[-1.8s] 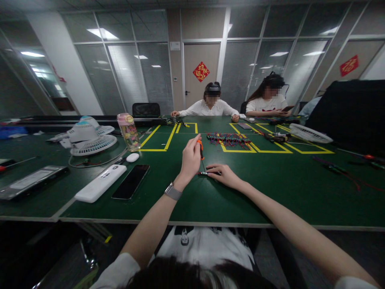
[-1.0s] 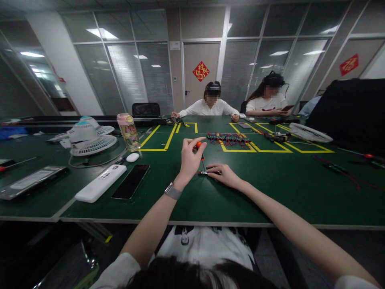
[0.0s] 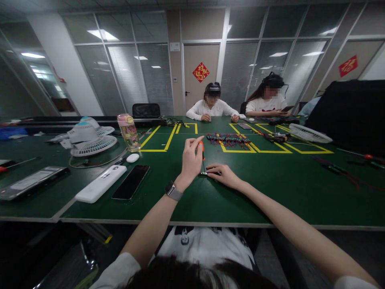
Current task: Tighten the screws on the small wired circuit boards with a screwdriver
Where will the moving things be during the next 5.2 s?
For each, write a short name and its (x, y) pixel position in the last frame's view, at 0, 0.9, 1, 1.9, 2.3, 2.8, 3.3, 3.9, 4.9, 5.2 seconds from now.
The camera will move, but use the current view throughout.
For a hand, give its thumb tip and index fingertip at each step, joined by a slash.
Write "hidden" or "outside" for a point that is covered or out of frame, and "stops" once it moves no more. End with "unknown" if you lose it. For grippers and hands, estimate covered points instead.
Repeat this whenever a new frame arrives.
left hand: (201, 144)/(205, 138) (203, 144)/(207, 137) (202, 144)/(207, 135) (208, 146)/(210, 139) (209, 147)/(211, 139) (209, 147)/(209, 141) (207, 145)/(207, 140) (202, 144)/(207, 135) (206, 146)/(209, 138) (203, 144)/(209, 136)

